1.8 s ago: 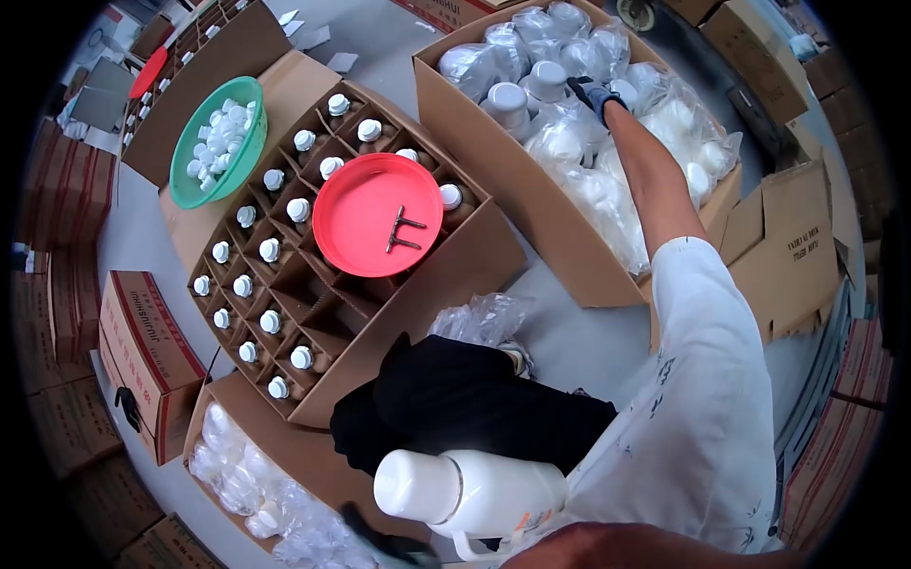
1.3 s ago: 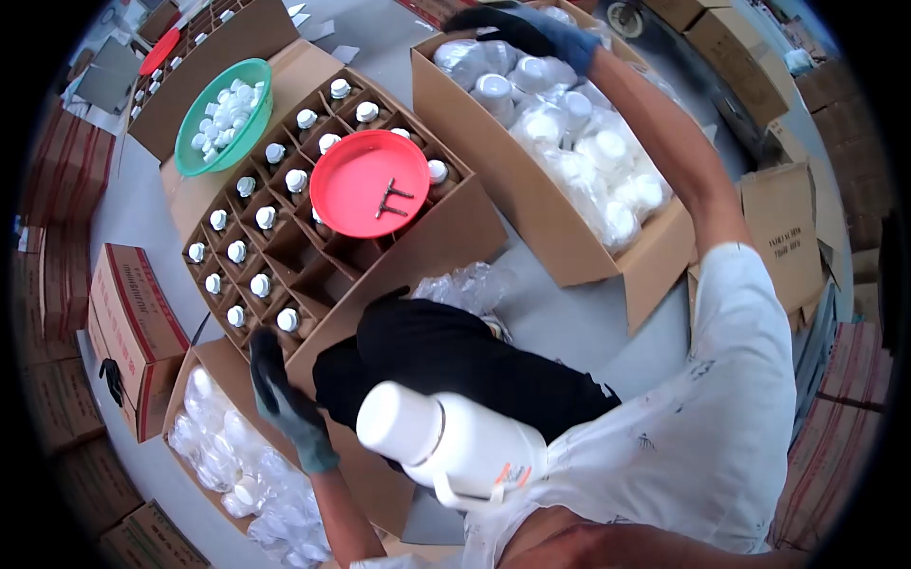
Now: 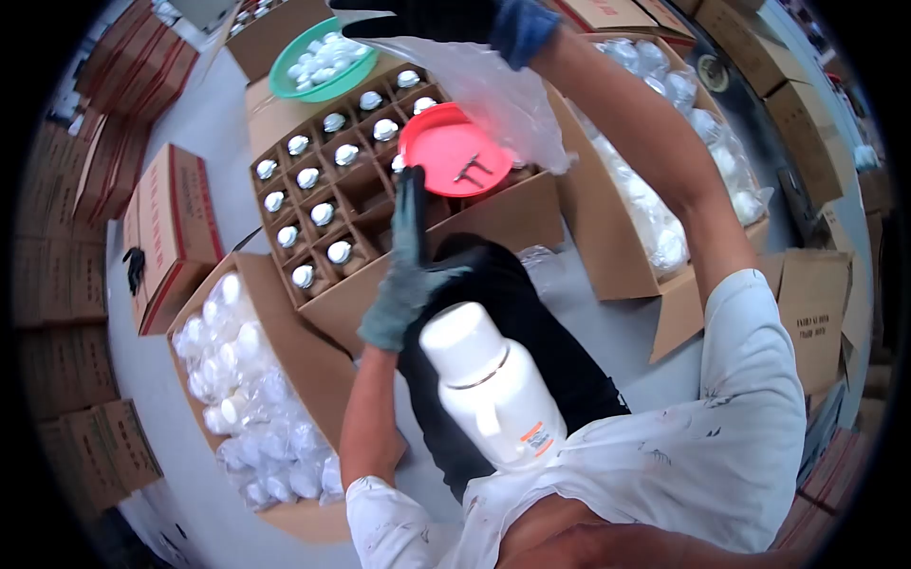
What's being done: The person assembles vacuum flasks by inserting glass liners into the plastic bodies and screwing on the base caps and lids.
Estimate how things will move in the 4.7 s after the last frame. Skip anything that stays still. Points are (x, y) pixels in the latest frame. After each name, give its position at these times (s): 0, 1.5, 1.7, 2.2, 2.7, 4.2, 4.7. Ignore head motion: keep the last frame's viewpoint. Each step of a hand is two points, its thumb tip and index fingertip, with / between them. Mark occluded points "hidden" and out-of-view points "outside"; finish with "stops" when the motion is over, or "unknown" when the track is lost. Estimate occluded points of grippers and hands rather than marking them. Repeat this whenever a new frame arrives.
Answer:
white vacuum flask with handle: (494, 391) (531, 425) (501, 411) (471, 438) (406, 241) hidden hidden
clear plastic bag: (491, 100) (554, 374) (479, 418) (462, 437) (380, 213) hidden hidden
grey vacuum flask body with handle: hidden hidden hidden hidden (649, 149) (483, 326) (476, 438)
grey ring-shaped base cap: hidden hidden hidden hidden hidden (406, 270) (446, 386)
grey cup lid: hidden hidden hidden hidden (652, 139) (558, 386) (502, 483)
left hand: (478, 256)/(424, 174) (518, 514)/(528, 496) (486, 511)/(491, 500) (424, 468)/(414, 452) (415, 323)/(396, 297) (428, 286)/(441, 252) (395, 387)/(406, 355)
right hand: outside (583, 404)/(586, 377) (589, 453)/(575, 444) (591, 447)/(573, 439) (633, 173)/(632, 169) (569, 324)/(567, 279) (481, 430)/(461, 412)

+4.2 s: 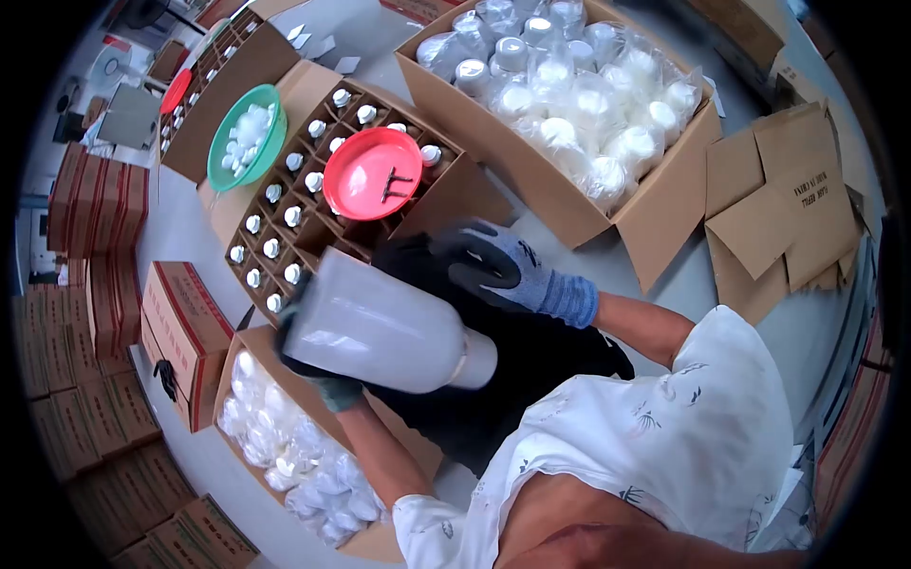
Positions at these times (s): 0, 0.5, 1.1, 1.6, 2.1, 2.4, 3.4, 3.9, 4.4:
grey vacuum flask body with handle: (382, 330) (438, 402) (443, 387) (437, 381) (434, 387) (429, 399) (466, 383) (492, 436) (447, 407)
grey ring-shaped base cap: (302, 310) (376, 385) (379, 367) (370, 362) (371, 370) (365, 387) (419, 359) (441, 455) (377, 413)
grey cup lid: (474, 360) (440, 471) (439, 478) (457, 461) (450, 470) (452, 486) hidden hidden hidden
left hand: (321, 316)/(326, 285) (348, 398)/(350, 371) (345, 421)/(314, 403) (302, 422)/(287, 399) (318, 414)/(296, 393) (325, 394)/(309, 367) (478, 445)/(414, 429) (430, 384)/(440, 362) (360, 406)/(350, 386)
right hand: (458, 302)/(439, 263) (403, 417)/(384, 405) (386, 296)/(376, 283) (403, 251)/(380, 234) (382, 298)/(361, 282) (366, 349)/(337, 333) (431, 377)/(403, 336) (509, 487)/(418, 485) (410, 429)/(357, 410)

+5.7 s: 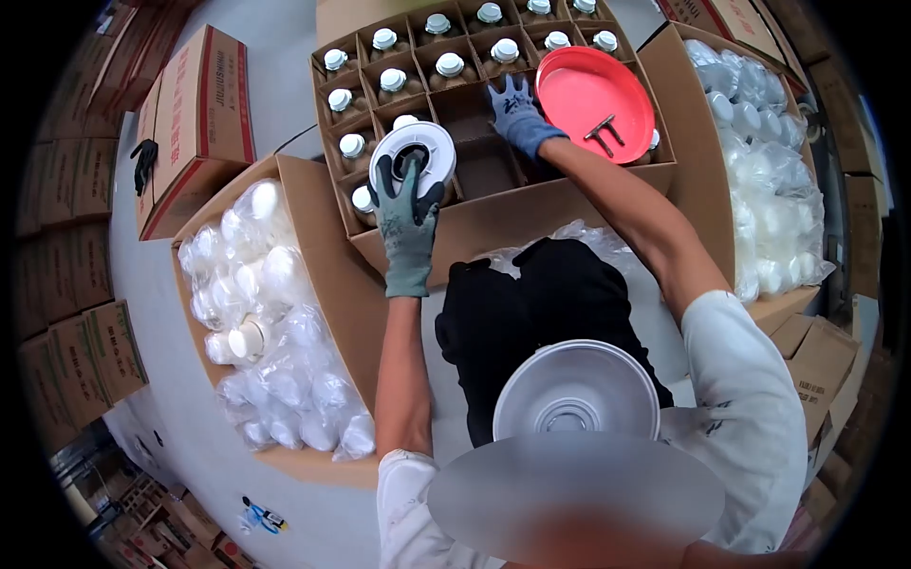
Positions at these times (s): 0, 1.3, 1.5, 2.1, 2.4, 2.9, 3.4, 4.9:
grey vacuum flask body with handle: (576, 398) (568, 425) (520, 435) (462, 398) (469, 431) (455, 419) (461, 397) (563, 386)
grey ring-shaped base cap: (413, 161) (423, 191) (423, 191) (423, 191) (423, 191) (423, 191) (423, 191) (403, 170)
grey cup lid: hidden (621, 541) (626, 487) (623, 532) (629, 533) (629, 533) (668, 507) hidden
silver glass liner: (512, 107) (516, 454) (520, 432) (525, 403) (505, 432) (514, 415) (541, 400) (571, 388)
left hand: (436, 191)/(418, 156) (514, 501)/(468, 447) (472, 480)/(434, 463) (469, 455)/(433, 424) (478, 436)/(453, 424) (471, 432)/(443, 412) (466, 437)/(446, 407) (366, 289)/(358, 258)
right hand: (488, 119)/(491, 86) (650, 449)/(669, 408) (621, 517)/(624, 454) (600, 532)/(593, 517) (553, 561)/(532, 563) (557, 544)/(557, 493) (661, 483)/(661, 473) (436, 179)/(406, 152)

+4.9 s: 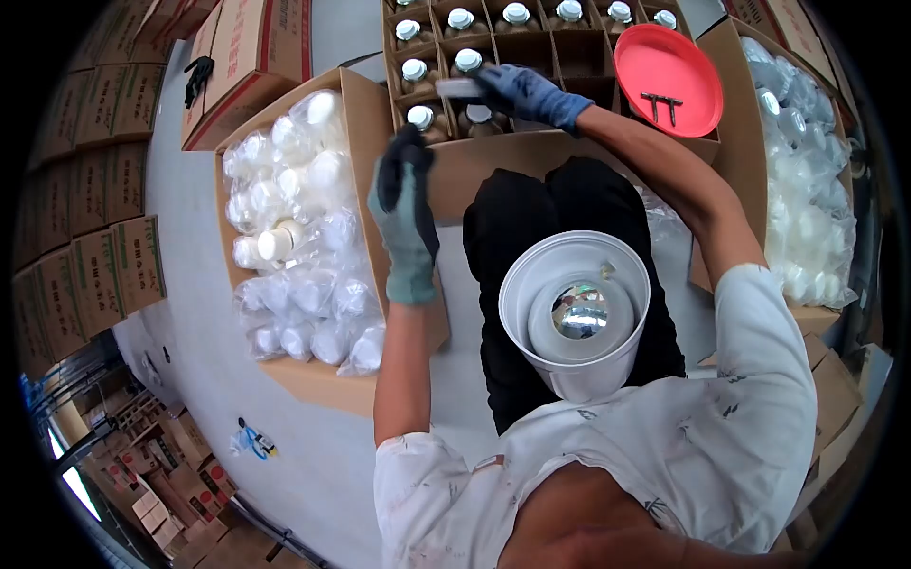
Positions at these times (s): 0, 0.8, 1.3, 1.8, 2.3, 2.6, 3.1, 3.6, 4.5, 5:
grey vacuum flask body with handle: (576, 320) (576, 320) (576, 320) (588, 336) (601, 331) (605, 330) (628, 352) (635, 356) (452, 283) (485, 266)
grey ring-shaped base cap: (463, 88) (623, 229) (688, 265) (630, 323) (645, 339) (645, 332) (712, 414) (712, 382) (485, 236) (538, 251)
grey cup lid: hidden (630, 463) (630, 463) (631, 461) (632, 467) (632, 461) (572, 394) hidden hidden hidden
two-pronged metal key tool: (662, 105) (662, 105) (662, 105) (662, 105) (662, 105) (662, 105) (662, 105) (662, 105) (659, 87) (613, 304)
left hand: (417, 158)/(413, 136) (464, 266)/(631, 189) (674, 347)/(721, 311) (605, 376)/(635, 330) (634, 396)/(658, 354) (662, 386)/(657, 343) (597, 335)/(600, 313) (607, 394)/(613, 364) (393, 286)/(403, 264) (421, 275)/(440, 255)
right hand: (492, 102)/(468, 73) (654, 173)/(624, 163) (700, 220)/(645, 152) (624, 310)/(613, 276) (626, 317)/(604, 272) (622, 306)/(590, 274) (709, 415)/(722, 351) (702, 379)/(708, 330) (656, 87)/(656, 81) (646, 297)/(620, 301)

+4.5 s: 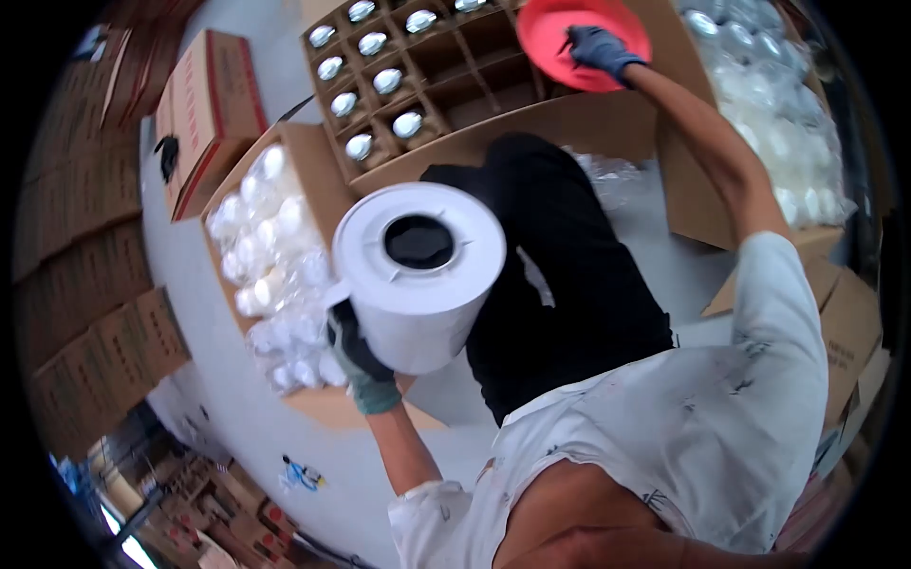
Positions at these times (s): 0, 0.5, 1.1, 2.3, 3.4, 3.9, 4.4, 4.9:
grey vacuum flask body with handle: (416, 292) (438, 280) (457, 273) (564, 336) (564, 336) (565, 344) (494, 374) (290, 310)
grey ring-shaped base cap: (419, 245) (460, 250) (544, 294) hidden hidden hidden hidden hidden
grey cup lid: hidden hidden hidden (543, 255) (543, 255) (534, 261) (412, 359) (262, 353)
two-pronged metal key tool: (572, 46) (502, 295) (554, 206) (600, 55) stops
clear plastic bag: hidden hidden (258, 343) (262, 228) (459, 214) (546, 335) (458, 394) (285, 311)
left hand: (342, 309)/(350, 288) (355, 296)/(371, 274) (385, 352)/(377, 342) (220, 233)/(226, 208) (387, 258)/(403, 228) (524, 442)/(530, 419) (432, 405)/(424, 378) (303, 334)/(303, 330)
right hand: (568, 47)/(567, 41) (537, 274)/(480, 287) (559, 268)/(534, 241) (317, 190)/(302, 158) (555, 136)/(535, 102) (635, 356)/(626, 351) (586, 409)/(572, 386) (386, 309)/(353, 300)

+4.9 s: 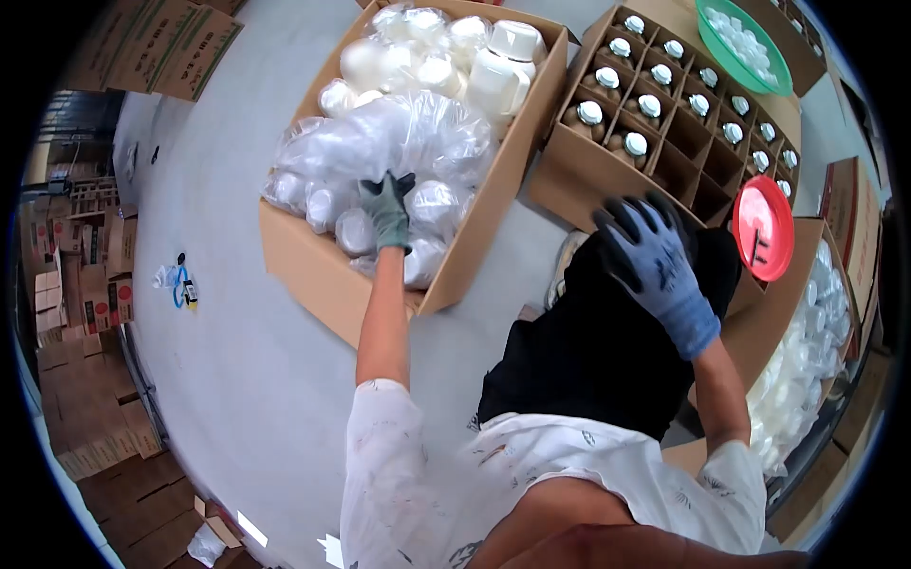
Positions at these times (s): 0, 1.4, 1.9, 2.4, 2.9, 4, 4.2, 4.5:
grey vacuum flask body with handle: (387, 142) (415, 135) (415, 135) hidden hidden hidden hidden hidden
clear plastic bag: (387, 138) (415, 135) (415, 135) hidden hidden hidden hidden hidden
white vacuum flask body with handle: (370, 101) (375, 121) (361, 107) (686, 241) (631, 340) stops
white ring-shaped base cap: hidden hidden hidden (758, 141) (720, 327) (734, 172) (703, 159) (704, 170)
left hand: (387, 173)/(384, 170) (402, 148)/(398, 144) (369, 125)/(373, 120) (625, 264)/(644, 226) (644, 292)/(670, 285) (723, 225)/(759, 200) (705, 164)/(717, 134) (648, 122)/(649, 103)
right hand: (607, 253)/(598, 218) (523, 178)/(508, 155) (503, 170)/(500, 165) (764, 210)/(771, 178) (765, 349)/(763, 327) (731, 184)/(738, 148) (708, 155)/(717, 152) (635, 153)/(628, 132)

